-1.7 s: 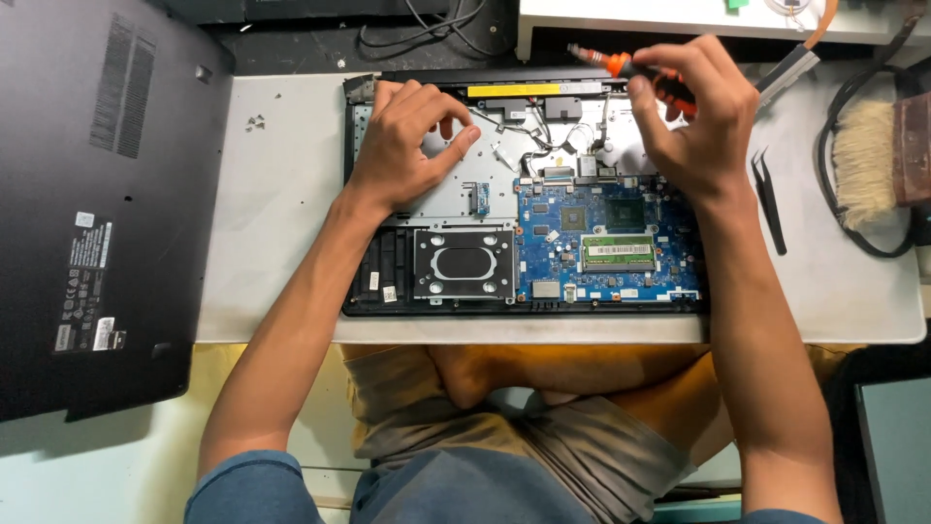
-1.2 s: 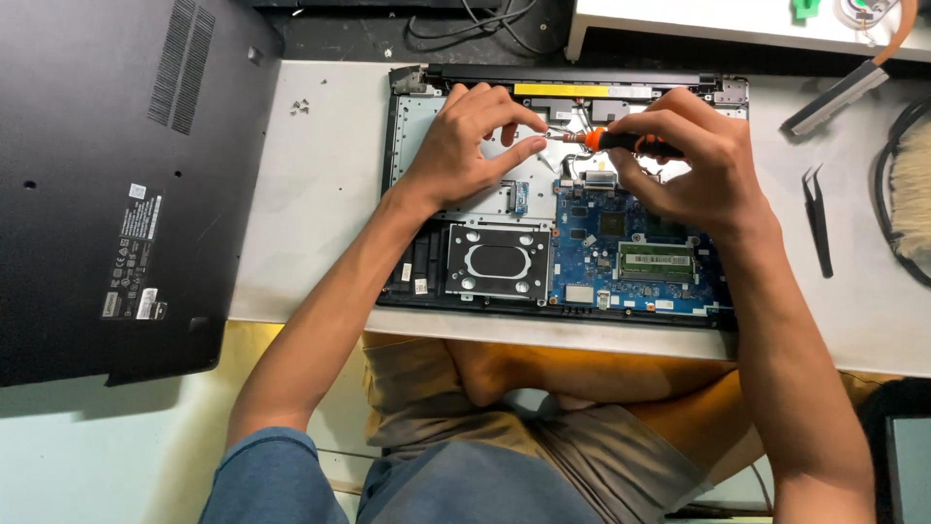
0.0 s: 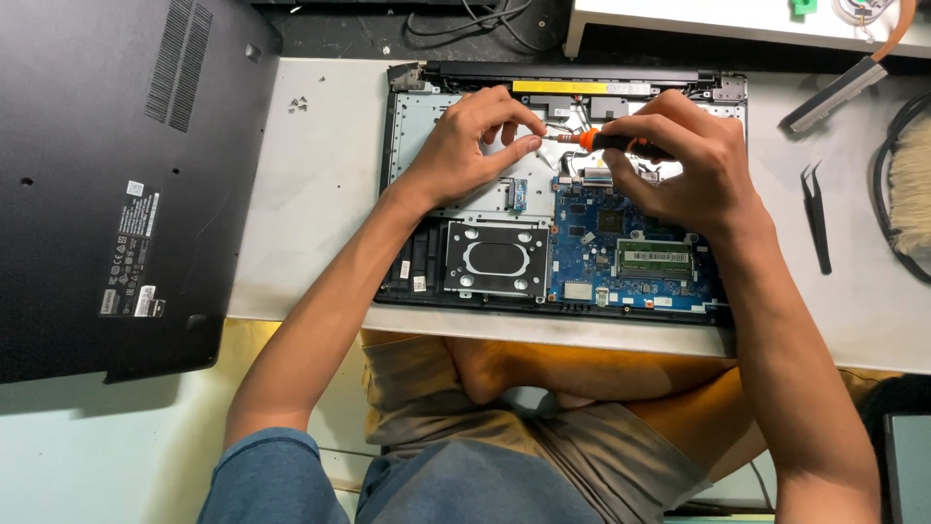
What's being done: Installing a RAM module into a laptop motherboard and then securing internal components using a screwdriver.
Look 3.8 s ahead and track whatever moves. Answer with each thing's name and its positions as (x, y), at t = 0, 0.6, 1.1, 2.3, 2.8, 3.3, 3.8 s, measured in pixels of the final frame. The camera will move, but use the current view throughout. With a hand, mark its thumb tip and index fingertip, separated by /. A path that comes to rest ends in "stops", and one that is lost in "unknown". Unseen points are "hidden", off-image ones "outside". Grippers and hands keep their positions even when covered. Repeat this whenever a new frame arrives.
orange and black screwdriver: (611, 141) (604, 143) (596, 150) (597, 146) (659, 119) (778, 70) (763, 74)
left hand: (539, 146)/(541, 137) (532, 139)/(537, 134) (534, 144)/(536, 139) (530, 135)/(533, 131) (531, 141)/(542, 114) (521, 190)/(520, 183) (534, 159)/(511, 152)
right hand: (605, 153)/(609, 127) (599, 149)/(603, 129) (588, 161)/(586, 145) (588, 156)/(588, 140) (644, 120)/(650, 104) (764, 54)/(773, 45) (748, 59)/(758, 54)

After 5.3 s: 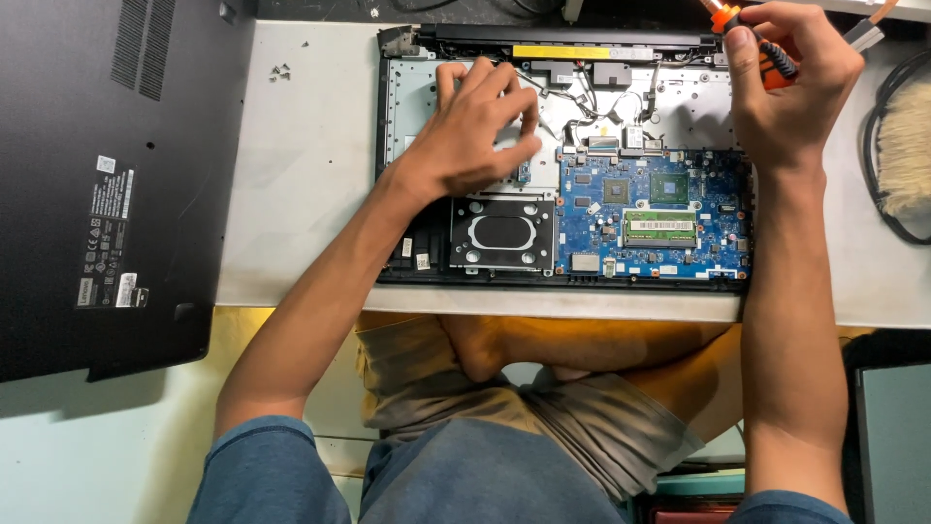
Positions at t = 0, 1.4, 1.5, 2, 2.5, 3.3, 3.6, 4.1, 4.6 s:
orange and black screwdriver: (751, 39) (806, 57) (863, 75) (784, 99) (764, 124) (771, 128) stops
black curved tweezers: hidden hidden hidden hidden hidden (841, 170) (851, 109) (592, 79) hidden
left hand: (534, 139)/(518, 138) (531, 118)/(526, 107) (532, 121)/(525, 111) (533, 117)/(527, 120) (536, 130)/(536, 119) (537, 132)/(547, 117) (544, 131)/(553, 118) (534, 122)/(538, 111) (540, 121)/(544, 108)
right hand: (739, 24)/(745, 17) (779, 35)/(800, 54) (827, 46)/(835, 71) (772, 109)/(776, 94) (755, 131)/(753, 109) (849, 185)/(853, 186) (863, 135)/(850, 126) (593, 66)/(611, 84) (859, 78)/(842, 95)

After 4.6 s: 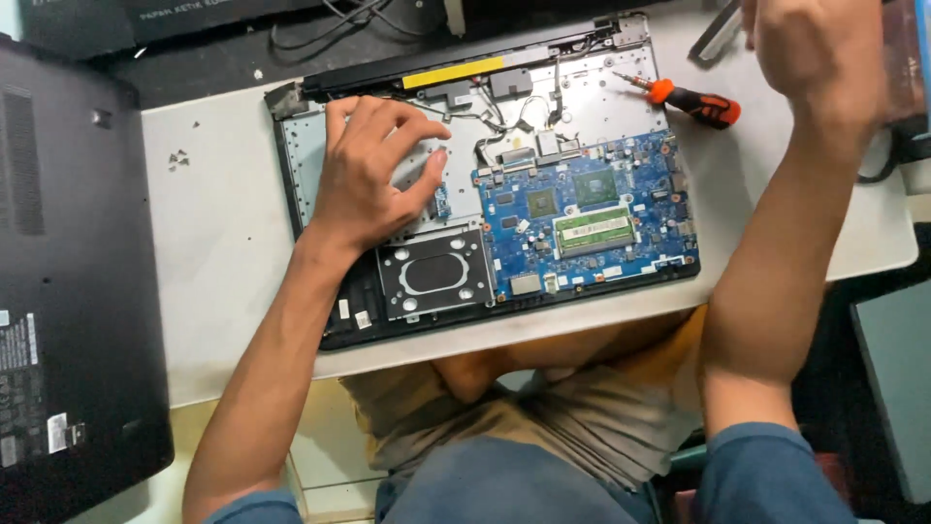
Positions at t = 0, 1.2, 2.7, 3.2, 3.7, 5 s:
orange and black screwdriver: (684, 100) (580, 115) (704, 9) (658, 1) (682, 15) (686, 41)
left hand: (442, 155)/(443, 141) (457, 160)/(453, 134) (416, 123)/(399, 151) (412, 120)/(397, 152) (404, 118)/(404, 129) (481, 88)/(475, 87)
right hand: (774, 23)/(760, 45) (573, 139)/(570, 119) outside/(693, 22) outside/(638, 18) outside/(652, 7) (670, 65)/(673, 50)

